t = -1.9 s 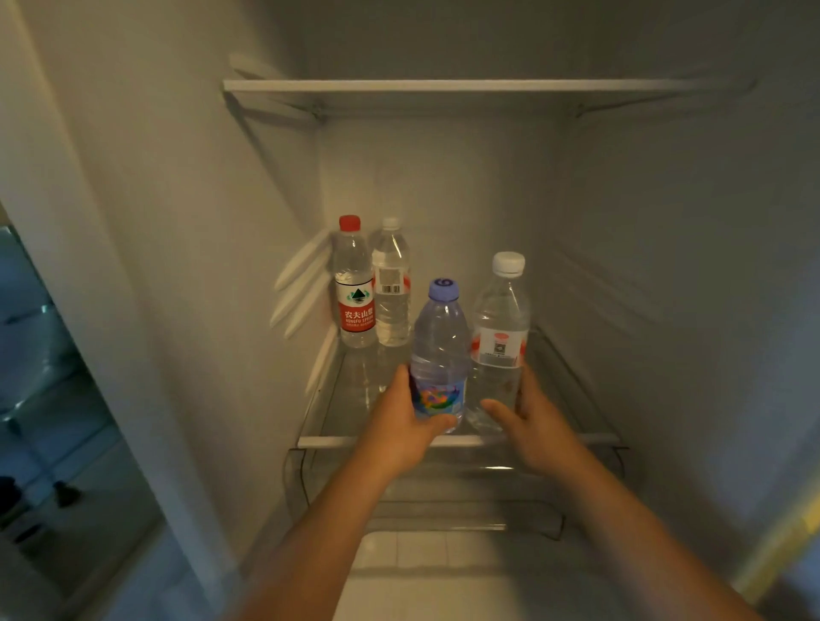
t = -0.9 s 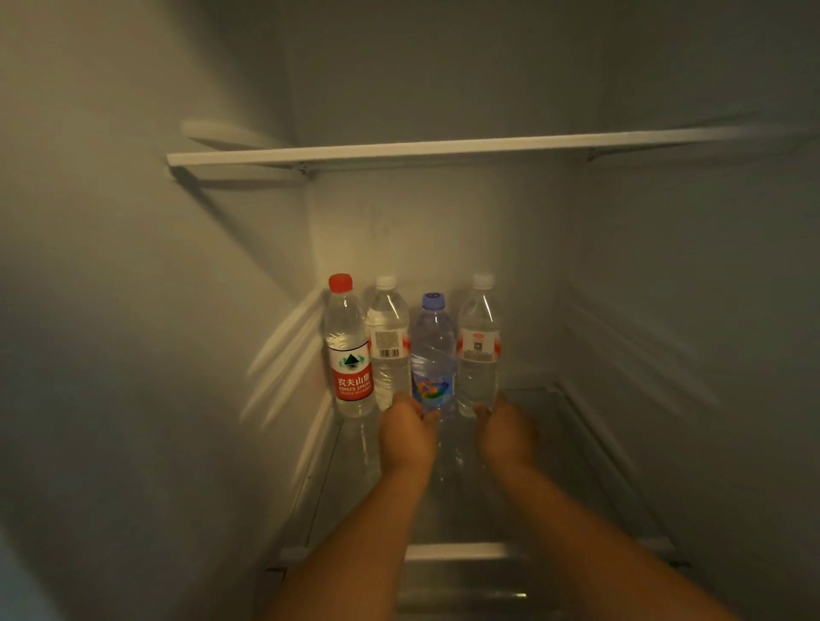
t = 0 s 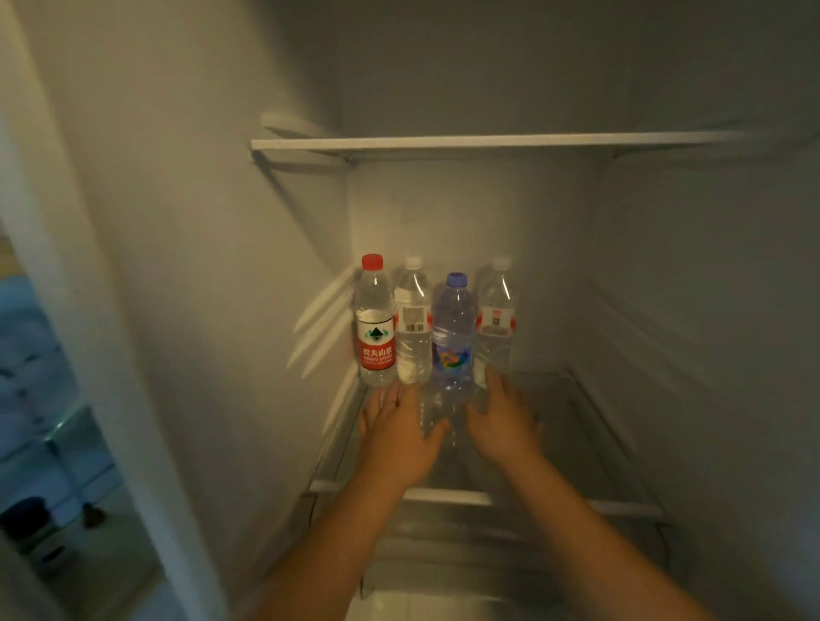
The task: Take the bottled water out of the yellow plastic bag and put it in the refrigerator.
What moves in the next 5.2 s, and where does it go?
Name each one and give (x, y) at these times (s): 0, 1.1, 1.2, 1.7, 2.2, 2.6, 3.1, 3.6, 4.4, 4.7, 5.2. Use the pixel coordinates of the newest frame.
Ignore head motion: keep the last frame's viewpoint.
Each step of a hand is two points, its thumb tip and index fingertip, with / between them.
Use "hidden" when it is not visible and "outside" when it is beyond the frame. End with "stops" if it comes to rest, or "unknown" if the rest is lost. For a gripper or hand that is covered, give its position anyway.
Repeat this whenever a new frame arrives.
right hand: (459, 401)/(479, 368) outside unknown

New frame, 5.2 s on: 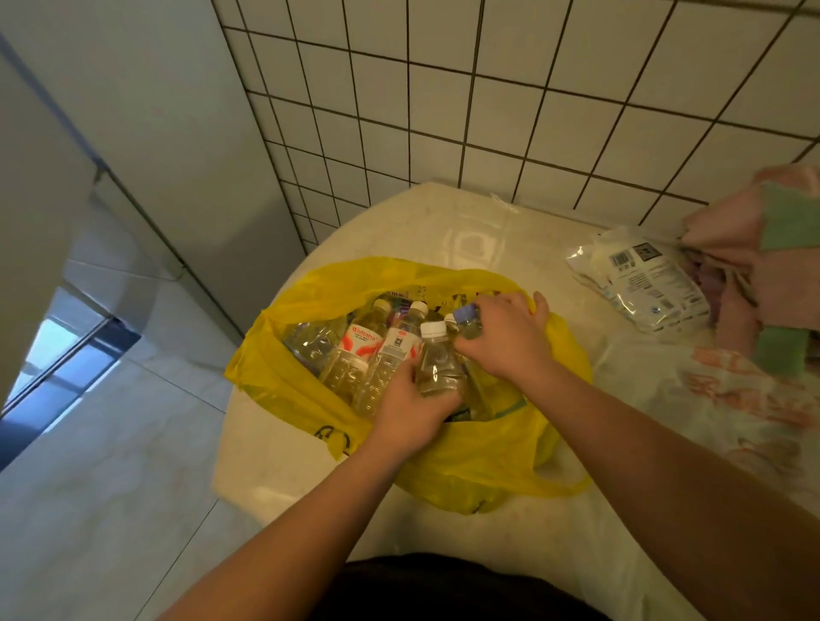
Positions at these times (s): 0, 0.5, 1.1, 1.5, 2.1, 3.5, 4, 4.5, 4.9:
water bottle with dark green label: (441, 369) (397, 383) (331, 391) (174, 516) outside outside outside outside outside
tall clear bottle with blue cap: (474, 335) (494, 346) (494, 368) (326, 449) outside outside outside outside outside
left hand: (469, 395)/(447, 364) (428, 396)/(408, 364) (346, 362)/(320, 330) (191, 484)/(193, 421) outside outside outside outside outside
right hand: (457, 335)/(470, 317) (479, 315)/(486, 288) (534, 285)/(555, 242) (352, 357)/(350, 310) outside outside outside outside outside

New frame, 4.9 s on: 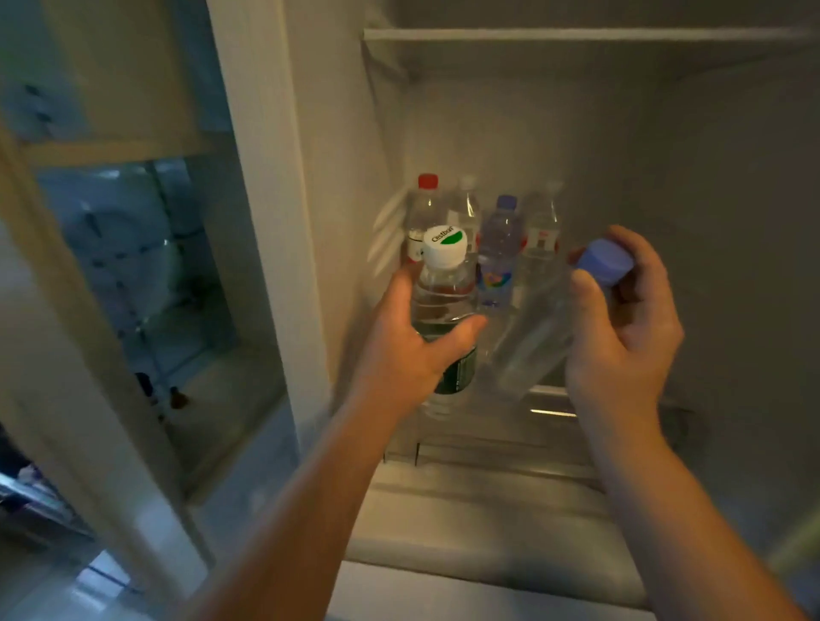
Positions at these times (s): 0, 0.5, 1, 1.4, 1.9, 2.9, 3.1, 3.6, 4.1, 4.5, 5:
water bottle with dark green label: (445, 320) (512, 295) (514, 294) (503, 282) (435, 251) (419, 253) (418, 255) (418, 255) (418, 255) hidden hidden
tall clear bottle with blue cap: (553, 323) (583, 304) (572, 293) (581, 274) (578, 250) (576, 250) (576, 250) (576, 250) (576, 250) hidden hidden
left hand: (479, 322)/(449, 274) (544, 277)/(520, 248) (535, 333)/(509, 284) (527, 332)/(482, 286) (449, 296)/(424, 285) (447, 307)/(433, 299) (451, 331)/(428, 318) (465, 592)/(440, 504) outside unknown
right hand: (578, 275)/(607, 237) (602, 240)/(619, 213) (540, 335)/(548, 320) (545, 326)/(559, 309) (562, 307)/(560, 308) (539, 312)/(534, 309) (514, 350)/(525, 329) (520, 581)/(537, 508) outside unknown

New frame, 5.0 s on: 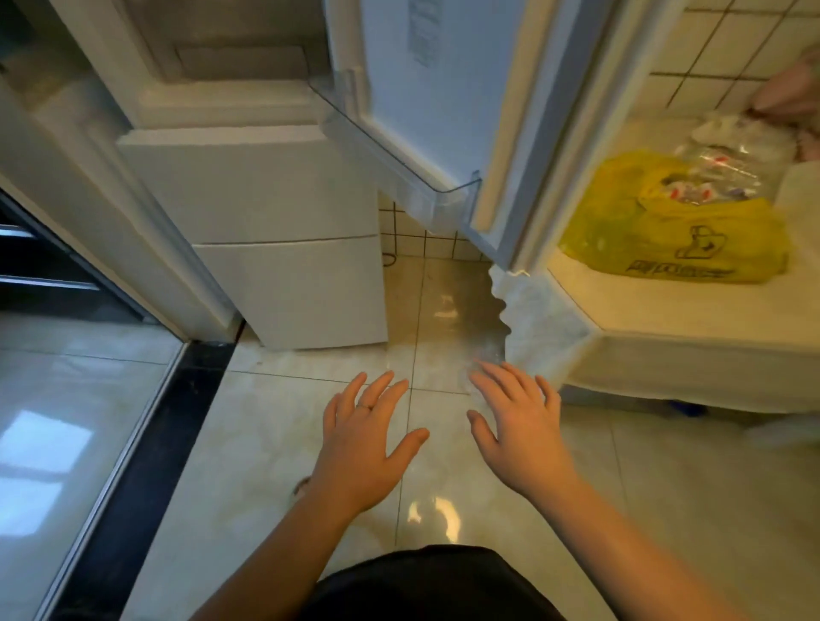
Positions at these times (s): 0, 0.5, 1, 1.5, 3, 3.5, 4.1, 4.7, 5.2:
white-capped water bottle with red and white label: hidden (731, 180) (731, 180) (731, 180) (705, 189) (715, 179) (811, 147) (774, 233) (662, 413)
white-capped water bottle with red and white label: hidden (737, 161) (737, 161) (737, 161) (716, 165) (755, 123) outside outside (728, 342)
left hand: (425, 425)/(406, 374) (613, 431)/(588, 379) (765, 306)/(727, 280) (805, 242)/(768, 231) (730, 155)/(721, 189) (745, 151)/(704, 182) outside/(815, 141) (813, 206)/(783, 229) (691, 389)/(667, 394)
right hand: (472, 414)/(471, 376) (661, 435)/(660, 396) (812, 320)/(802, 297) outside (726, 170)/(719, 164) (758, 132)/(753, 125) outside outside/(814, 206) (742, 321)/(707, 356)

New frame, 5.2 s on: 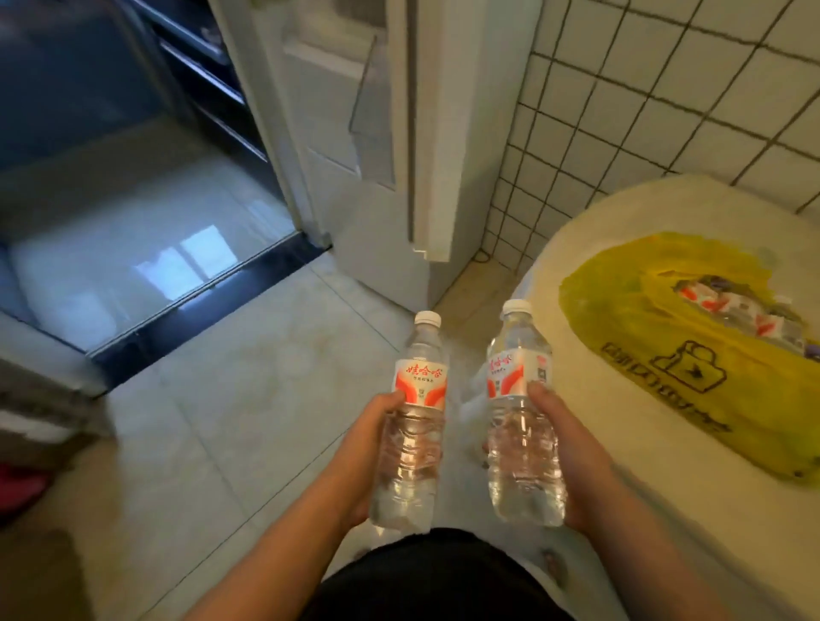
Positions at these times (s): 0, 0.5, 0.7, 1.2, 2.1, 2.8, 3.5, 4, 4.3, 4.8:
white-capped water bottle with red and white label: (413, 423) (71, 439) (11, 389) outside (213, 77) outside outside outside outside outside
white-capped water bottle with red and white label: (523, 412) (222, 377) (168, 329) (109, 199) (245, 71) outside outside outside outside outside
left hand: (410, 395)/(432, 414) (82, 416)/(143, 415) (27, 373)/(87, 376) (9, 226)/(53, 239) (221, 79)/(239, 102) outside outside outside outside outside
right hand: (526, 388)/(493, 409) (214, 361)/(233, 382) (151, 313)/(181, 340) (88, 182)/(125, 208) (248, 70)/(265, 78) outside outside outside outside outside

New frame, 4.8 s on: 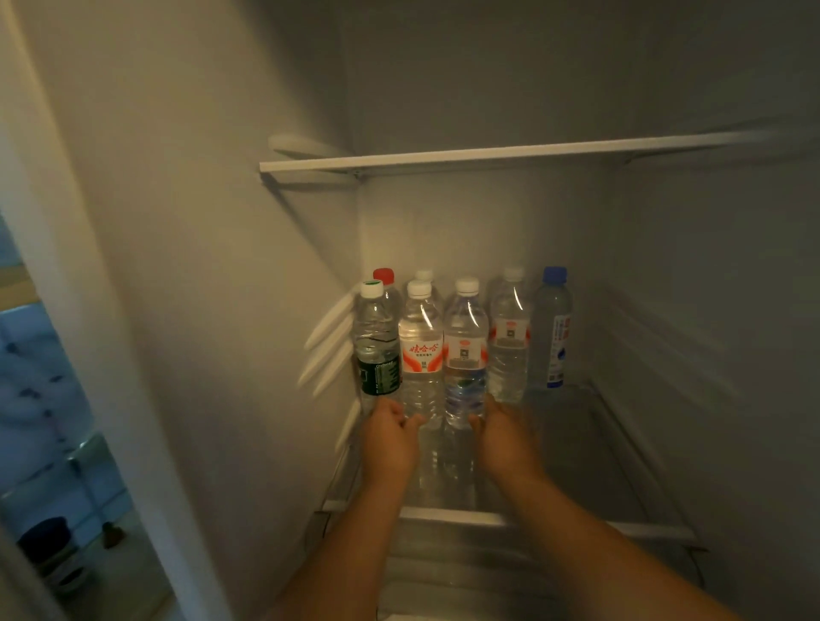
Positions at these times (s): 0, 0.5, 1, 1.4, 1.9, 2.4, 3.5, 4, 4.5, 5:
left hand: (420, 416)/(408, 416) (409, 413)/(404, 421) (417, 490)/(402, 461) outside/(379, 598) unknown
right hand: (472, 416)/(474, 410) (466, 415)/(475, 397) (472, 455)/(499, 397) (458, 591)/(475, 502) outside unknown

